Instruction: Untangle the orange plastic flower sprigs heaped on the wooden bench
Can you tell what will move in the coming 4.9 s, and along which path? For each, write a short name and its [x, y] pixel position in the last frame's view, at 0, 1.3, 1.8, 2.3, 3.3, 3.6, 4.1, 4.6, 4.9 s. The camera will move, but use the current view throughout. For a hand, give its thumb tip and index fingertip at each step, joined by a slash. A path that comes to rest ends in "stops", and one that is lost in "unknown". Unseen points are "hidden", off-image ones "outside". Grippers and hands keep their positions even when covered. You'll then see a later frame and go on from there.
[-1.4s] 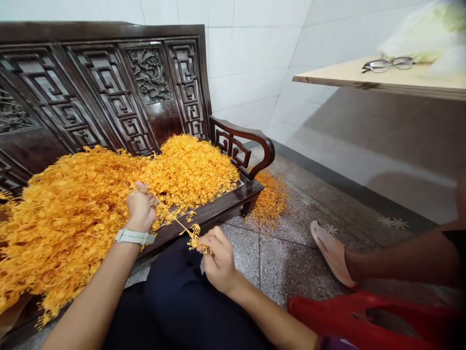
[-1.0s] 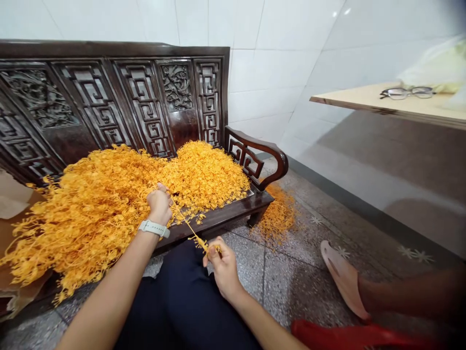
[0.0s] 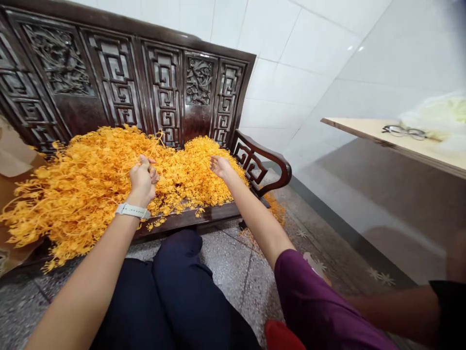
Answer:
orange plastic flower sprig: [157, 170] [151, 169] [162, 180] [171, 183] [151, 182] [162, 181] [184, 204] [200, 203] [202, 206]
left hand: [144, 149]/[152, 163] [146, 158]/[149, 165] [156, 159]/[160, 167] [168, 158]/[173, 169] [150, 156]/[154, 173] [167, 165]/[169, 170] [196, 193]/[189, 193] [188, 165]/[187, 174] [190, 166]/[193, 173]

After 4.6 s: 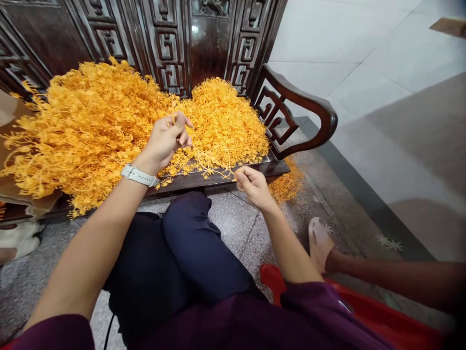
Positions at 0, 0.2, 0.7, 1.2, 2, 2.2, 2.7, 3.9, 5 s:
orange plastic flower sprig: [205, 163] [208, 167] outside hidden hidden hidden hidden hidden hidden
orange plastic flower sprig: hidden hidden hidden hidden hidden hidden hidden [226, 100] outside
left hand: [189, 112]/[188, 125] [192, 113]/[196, 124] [212, 150]/[205, 149] [218, 169]/[209, 170] [193, 173]/[190, 174] [186, 160]/[186, 161] [169, 151]/[173, 152] [179, 128]/[167, 105] [173, 137]/[163, 122]
right hand: [235, 173]/[235, 182] [225, 190]/[225, 200] [358, 182]/[343, 183] [240, 221]/[237, 220] [242, 155]/[241, 155] [213, 167]/[211, 157] [200, 169]/[202, 166] [218, 96]/[219, 105] outside

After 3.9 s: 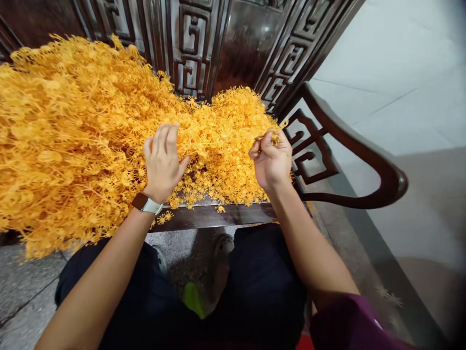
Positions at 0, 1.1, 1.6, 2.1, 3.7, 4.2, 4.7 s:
orange plastic flower sprig: [272, 139] outside hidden outside hidden hidden [203, 259]
left hand: [192, 156]/[182, 124] [181, 161]/[172, 139] [185, 167]/[171, 159] [370, 243]/[349, 187] unknown

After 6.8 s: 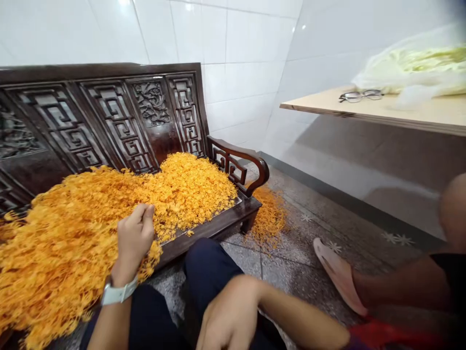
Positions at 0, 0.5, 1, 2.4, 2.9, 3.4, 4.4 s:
orange plastic flower sprig: [151, 253] [157, 267] [151, 273] [149, 253] [168, 256] [148, 255] [178, 243]
left hand: [152, 209]/[152, 219] [159, 219]/[161, 232] [162, 227]/[167, 231] [146, 218]/[146, 220] [169, 226]/[169, 229] [141, 214]/[142, 218] [182, 220]/[178, 214]
right hand: outside [176, 201]/[178, 200] [175, 221]/[178, 214] [167, 266]/[167, 257] [173, 274]/[179, 265] unknown

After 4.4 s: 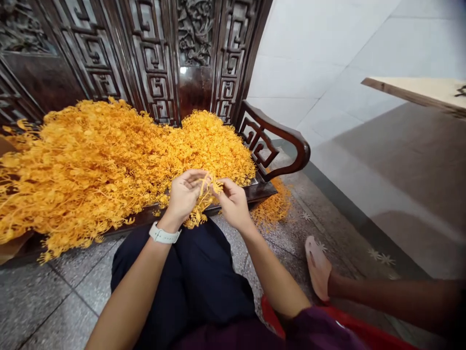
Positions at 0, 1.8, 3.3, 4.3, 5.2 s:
orange plastic flower sprig: [201, 202] [260, 252] hidden [213, 206] [242, 210]
right hand: [212, 187]/[211, 191] [247, 230]/[240, 223] unknown

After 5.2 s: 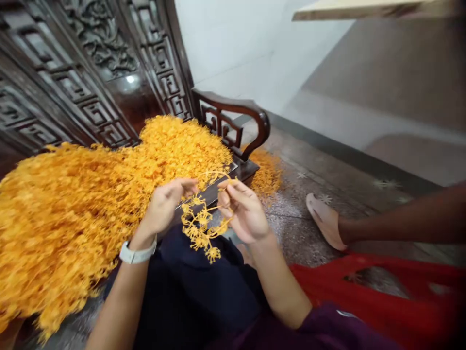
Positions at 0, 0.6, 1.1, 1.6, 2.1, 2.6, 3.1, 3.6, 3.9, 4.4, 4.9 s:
orange plastic flower sprig: [204, 220] [176, 337] [194, 345] [196, 257] outside [207, 343] [216, 263] [207, 317] [205, 322] [211, 279] [184, 264]
left hand: [181, 177]/[193, 177] [140, 178]/[139, 186] [136, 132]/[145, 124] [182, 236]/[191, 240] [121, 213]/[133, 214] [99, 124]/[82, 100] [193, 250]/[201, 253] [169, 238]/[174, 237] [115, 139]/[123, 130] [202, 268]/[205, 269] [160, 208]/[166, 219]
right hand: [228, 187]/[223, 186] [201, 343]/[191, 326] [224, 342]/[215, 334] [217, 206]/[217, 207] [204, 284]/[204, 294] [218, 276]/[217, 287] [241, 214]/[241, 216] [224, 272]/[223, 282] [221, 267]/[219, 277] [223, 228]/[221, 231] [198, 252]/[197, 261]

